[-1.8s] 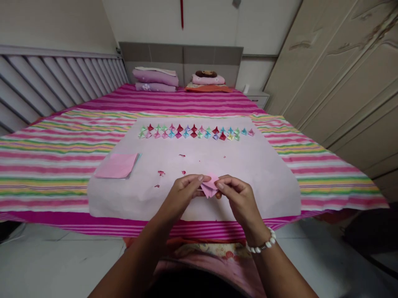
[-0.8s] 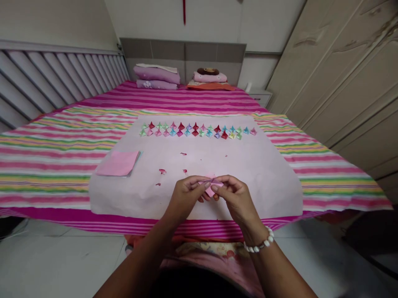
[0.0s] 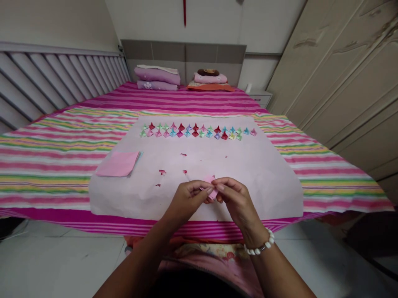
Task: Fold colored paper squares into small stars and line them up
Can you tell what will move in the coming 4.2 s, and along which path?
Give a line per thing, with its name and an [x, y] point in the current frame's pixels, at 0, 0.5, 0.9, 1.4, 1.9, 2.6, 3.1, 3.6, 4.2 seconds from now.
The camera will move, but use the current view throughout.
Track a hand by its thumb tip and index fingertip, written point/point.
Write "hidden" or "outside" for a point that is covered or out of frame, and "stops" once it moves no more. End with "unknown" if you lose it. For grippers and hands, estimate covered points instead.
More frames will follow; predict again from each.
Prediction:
pink folded paper star: [213, 189] [215, 181] [215, 180] [217, 189] [215, 193] [210, 189] [209, 187] [208, 190] [207, 184]
left hand: [213, 189]/[217, 188] [209, 178]/[207, 179] [207, 180]/[213, 186] [210, 182]/[211, 191] [214, 185]/[207, 179] [206, 189]/[208, 185] [207, 190]/[209, 183] [210, 187]/[210, 192] [207, 184]/[209, 183]
right hand: [217, 187]/[214, 184] [213, 184]/[217, 179] [209, 186]/[214, 175] [211, 184]/[216, 187] [215, 189]/[214, 178] [216, 187]/[215, 182] [213, 190]/[212, 185] [211, 188]/[212, 192] [215, 183]/[215, 186]

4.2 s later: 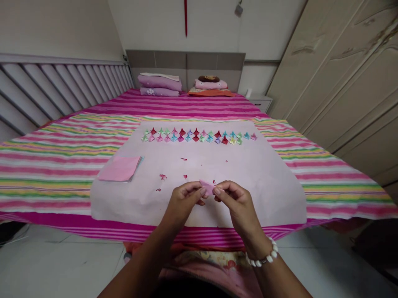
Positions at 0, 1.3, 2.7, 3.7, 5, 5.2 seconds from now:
pink folded paper star: [207, 189] [212, 188] [211, 195] [215, 190] stops
left hand: [207, 189]/[210, 188] [212, 194]/[214, 184] [216, 188]/[212, 191] [215, 193]/[210, 188] stops
right hand: [215, 188]/[215, 191] [212, 189]/[210, 188] [210, 194]/[211, 196] [214, 195]/[217, 185] [218, 197]/[216, 189] [214, 199]/[216, 188]

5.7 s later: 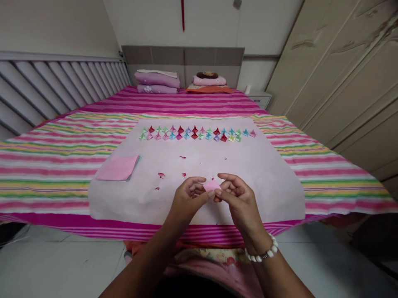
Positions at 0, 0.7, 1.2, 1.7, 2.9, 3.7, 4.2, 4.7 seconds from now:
pink folded paper star: [211, 186] [212, 186] [216, 195] [211, 187] [210, 189] [202, 178] [202, 172] [200, 172]
left hand: [212, 189]/[207, 181] [212, 189]/[210, 188] [213, 197]/[215, 197] [210, 185]/[208, 186] [209, 191]/[208, 189] [200, 173]/[198, 183] [198, 175]/[201, 172] [198, 171]/[201, 172]
right hand: [216, 190]/[218, 177] [215, 189]/[221, 171] [214, 196]/[215, 194] [211, 190]/[212, 184] [209, 192]/[212, 190] [206, 177]/[204, 172] [206, 171]/[206, 172] [202, 169]/[201, 170]

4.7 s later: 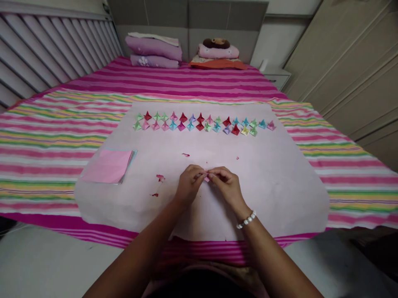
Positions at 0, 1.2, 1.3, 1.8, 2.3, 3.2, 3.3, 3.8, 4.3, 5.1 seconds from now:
pink folded paper star: [207, 176] [207, 175] [207, 175] [206, 175] [205, 175] [263, 132] stops
left hand: [205, 174]/[208, 176] [205, 175]/[205, 174] [205, 175]/[205, 175] [200, 177]/[208, 174] [198, 174]/[204, 171] [200, 171]/[198, 167] [200, 171]/[197, 167] [200, 171]/[198, 166] [153, 167]/[155, 162] [122, 182]/[117, 170]
right hand: [210, 174]/[209, 174] [212, 176]/[212, 176] [212, 176]/[211, 176] [215, 175]/[210, 176] [213, 179]/[207, 179] [261, 131]/[264, 128] [260, 131]/[263, 129] [263, 130]/[264, 127] [195, 174]/[194, 167] [190, 177]/[192, 169]

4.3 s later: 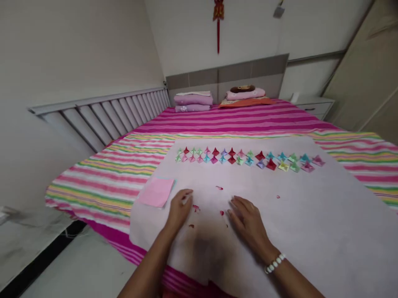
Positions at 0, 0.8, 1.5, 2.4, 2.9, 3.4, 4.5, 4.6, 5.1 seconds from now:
light blue paper square: hidden hidden [165, 192] [165, 192] [165, 192] [161, 192] [172, 187] [178, 189] [205, 211]
left hand: [192, 197]/[193, 192] [165, 207]/[162, 195] [161, 201]/[162, 201] unknown
right hand: [231, 210]/[230, 201] [225, 211]/[226, 203] [225, 211]/[225, 203] [197, 206]/[194, 200] [175, 188]/[170, 181] [171, 188]/[168, 181] [180, 184]/[182, 187] [187, 185]/[188, 188] [226, 206]/[221, 199]

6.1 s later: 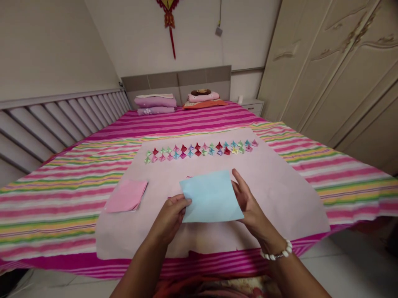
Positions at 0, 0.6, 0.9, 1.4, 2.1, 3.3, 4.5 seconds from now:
light blue paper square: [210, 198] [216, 201] [214, 195] [208, 198] [204, 199] [204, 192] [214, 201]
left hand: [194, 200]/[193, 202] [198, 201]/[200, 201] [199, 207]/[203, 192] [197, 193]/[202, 190] [206, 199]/[205, 195] [207, 200]/[207, 198] [207, 203]/[201, 197]
right hand: [227, 212]/[233, 169] [229, 208]/[228, 198] [226, 202]/[225, 203] [222, 198]/[226, 182] [219, 214]/[211, 206] [215, 202]/[215, 189] [212, 203]/[210, 198]

